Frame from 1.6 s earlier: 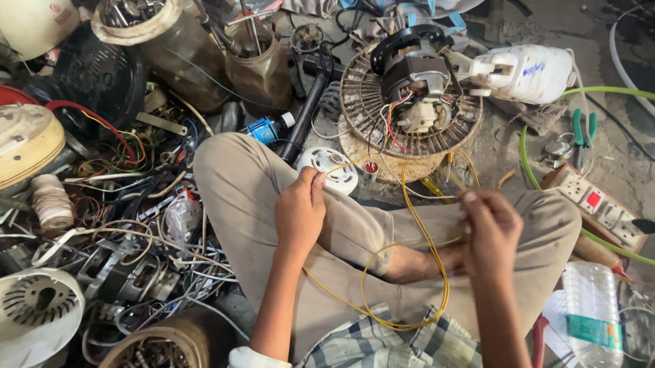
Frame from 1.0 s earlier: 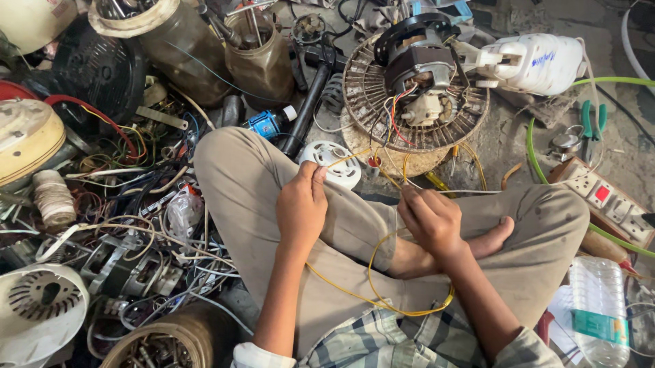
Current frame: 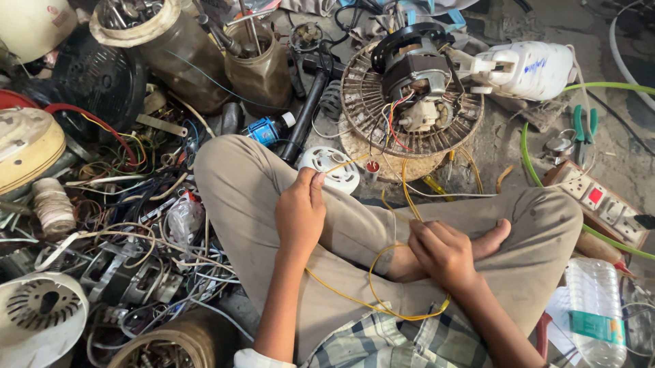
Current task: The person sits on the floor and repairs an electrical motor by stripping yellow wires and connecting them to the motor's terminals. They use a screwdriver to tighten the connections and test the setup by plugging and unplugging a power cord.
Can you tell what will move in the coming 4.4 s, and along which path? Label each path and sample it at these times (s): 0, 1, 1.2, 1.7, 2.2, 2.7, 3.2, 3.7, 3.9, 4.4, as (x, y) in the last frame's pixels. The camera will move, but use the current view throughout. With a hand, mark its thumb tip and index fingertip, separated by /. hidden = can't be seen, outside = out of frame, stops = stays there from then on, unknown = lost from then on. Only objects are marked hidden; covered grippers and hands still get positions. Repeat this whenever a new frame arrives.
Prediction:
yellow twin test wire: (420, 317) (418, 316) (418, 318) (419, 318) (421, 309) (419, 308) (425, 309) (452, 280) (454, 282) (456, 284)
left hand: (321, 174)/(318, 177) (335, 173)/(333, 175) (338, 172)/(336, 173) (340, 168)/(338, 168) (341, 164)/(340, 167) (341, 164)/(340, 166) (341, 164)/(340, 164) (343, 164)/(341, 167) stops
right hand: (412, 236)/(412, 224) (455, 233)/(456, 223) (451, 233)/(452, 223) (447, 235)/(448, 225) (406, 214)/(406, 202) (406, 209)/(406, 195) (412, 217)/(411, 204) (461, 235)/(464, 225) (466, 231)/(470, 222) (456, 216)/(458, 204)

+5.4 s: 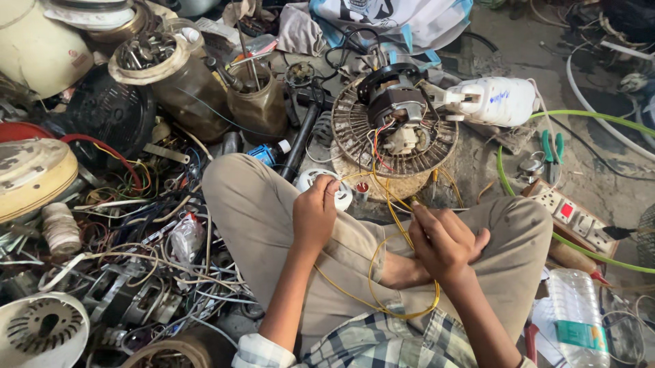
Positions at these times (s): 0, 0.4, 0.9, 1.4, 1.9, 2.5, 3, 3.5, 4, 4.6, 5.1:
yellow twin test wire: (436, 294) (436, 295) (437, 298) (438, 294) (440, 293) (440, 294) (441, 290) (441, 291) (443, 287) (442, 262) (533, 180)
left hand: (335, 181)/(336, 183) (335, 182)/(335, 184) (336, 181)/(337, 182) (333, 183)/(333, 186) (327, 191)/(325, 192) (332, 186)/(330, 189) (334, 185)/(333, 187) (334, 185)/(332, 188) (334, 185)/(333, 188) (355, 215)/(360, 220) (516, 214)/(516, 216)
right hand: (417, 216)/(419, 205) (414, 211)/(415, 201) (417, 215)/(418, 204) (439, 223)/(438, 213) (438, 221)/(438, 212) (435, 223)/(434, 216) (438, 224)/(437, 214) (442, 223)/(442, 214) (452, 223)/(453, 213) (493, 248)/(488, 240) (514, 245)/(523, 243)

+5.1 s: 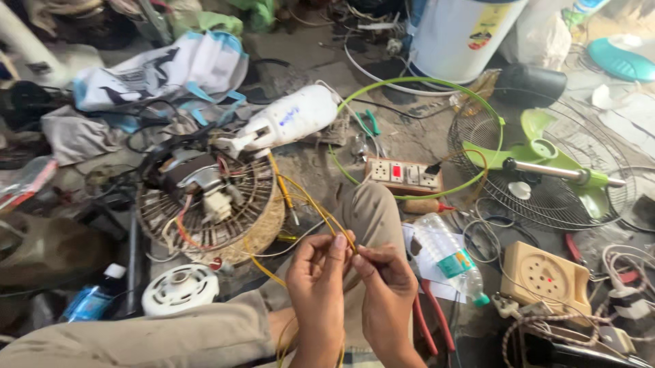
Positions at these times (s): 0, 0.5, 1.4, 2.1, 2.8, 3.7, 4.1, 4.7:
yellow twin test wire: (322, 213) (330, 189) (332, 204) stops
white power cord: (287, 248) (287, 248) (287, 248) (287, 248) (284, 247) (271, 249) (274, 247) (283, 243)
bunch of multicoloured motor lead wires: (182, 225) (182, 225) (182, 225) (182, 225) (191, 233) (179, 242) (180, 241) (186, 234)
left hand: (338, 240)/(341, 239) (346, 217)/(348, 228) outside/(326, 1) (236, 282)/(221, 269) (234, 284)/(233, 284) (224, 290)/(217, 284) (226, 288)/(219, 284) (232, 288)/(227, 288)
right hand: (358, 259)/(363, 254) (432, 190)/(435, 184) (372, 273)/(374, 266) (256, 265)/(248, 250) (245, 268)/(239, 265) (236, 274)/(244, 275) (243, 273)/(248, 273) (253, 268)/(252, 268)

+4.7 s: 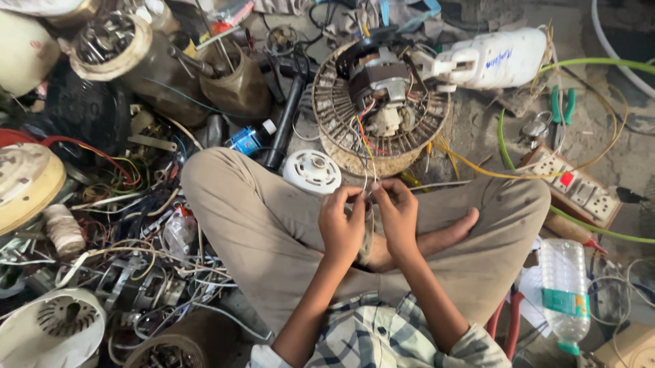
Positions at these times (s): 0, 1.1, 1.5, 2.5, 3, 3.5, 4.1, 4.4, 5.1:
white power cord: (435, 185) (394, 193) (403, 193) (411, 192) (417, 188) (420, 192) (431, 194) (426, 194) (450, 180)
bunch of multicoloured motor lead wires: (362, 131) (358, 130) (353, 137) (365, 132) (368, 125) (367, 120) (372, 122) (345, 118) (363, 122)
left hand: (363, 196)/(359, 193) (349, 195)/(349, 196) (357, 200)/(355, 201) (367, 144)/(374, 151) (376, 138)/(384, 144) (367, 141)/(375, 138) (371, 130)/(377, 132) (351, 127)/(358, 132) (307, 116)/(316, 124)
right hand: (378, 188)/(376, 188) (399, 125)/(413, 94) (374, 215)/(376, 199) (368, 220)/(364, 231) (390, 225)/(379, 236) (388, 222)/(381, 216) (400, 207)/(398, 206) (459, 206)/(462, 196) (431, 194)/(440, 178)

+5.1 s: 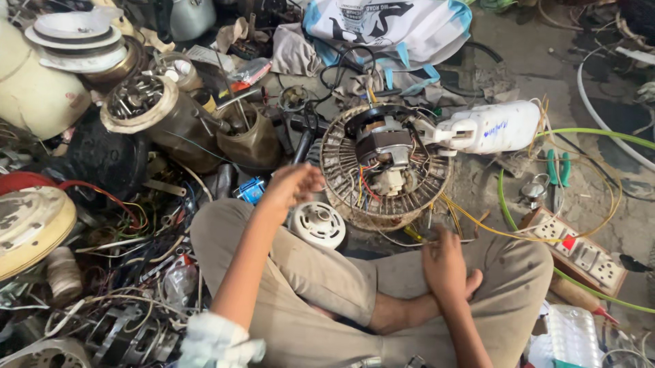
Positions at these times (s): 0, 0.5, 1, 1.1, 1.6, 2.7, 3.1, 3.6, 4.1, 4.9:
bunch of multicoloured motor lead wires: (362, 182) (362, 182) (362, 182) (362, 182) (354, 167) (352, 177) stops
small yellow screwdriver: (412, 234) (412, 234) (412, 234) (412, 234) (412, 234) (412, 234) (412, 234) (401, 233) (387, 231) (386, 175)
left hand: (308, 168)/(317, 175) (280, 143)/(294, 144) (345, 175)/(362, 178) (347, 175)/(358, 185) (344, 174)/(349, 162) (330, 194)/(335, 201) (303, 168)/(316, 182) (298, 168)/(306, 174) (370, 116)/(369, 103) (362, 110)/(368, 105)
right hand: (427, 245)/(436, 229) (404, 256)/(412, 242) (400, 255)/(411, 249) (401, 255)/(411, 248) (402, 258)/(410, 247) (417, 246)/(422, 240) (425, 210)/(435, 210) (444, 233)/(454, 229) (402, 246)/(389, 254) (397, 194)/(381, 196)

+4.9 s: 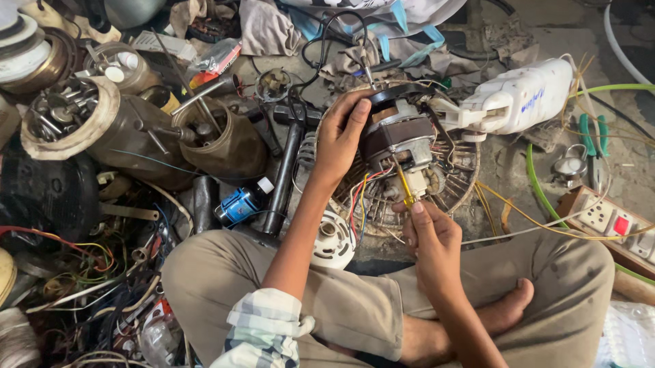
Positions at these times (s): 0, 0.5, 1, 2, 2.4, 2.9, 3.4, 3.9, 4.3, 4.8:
small yellow screwdriver: (404, 186) (403, 184) (403, 185) (400, 182) (399, 180) (397, 269) (397, 269) (397, 269) (397, 269) hidden
long yellow screwdriver with green handle: (463, 202) (463, 202) (463, 202) (463, 202) (463, 202) (463, 202) (477, 204) outside (451, 279) (437, 274)
left hand: (365, 103)/(371, 95) (365, 104)/(371, 96) (365, 105)/(372, 97) (369, 107)/(372, 101) (368, 104)/(371, 98) (358, 106)/(364, 97) (335, 99)/(331, 81) outside (439, 213)/(461, 218) (409, 193)/(428, 196)
right hand: (418, 206)/(397, 208) (418, 204)/(396, 207) (418, 206)/(396, 207) (417, 200)/(402, 217) (414, 194)/(401, 214) (453, 225)/(455, 223) (481, 229)/(485, 232) (557, 270)/(566, 256) (487, 316)/(489, 292) (469, 348)/(466, 330)

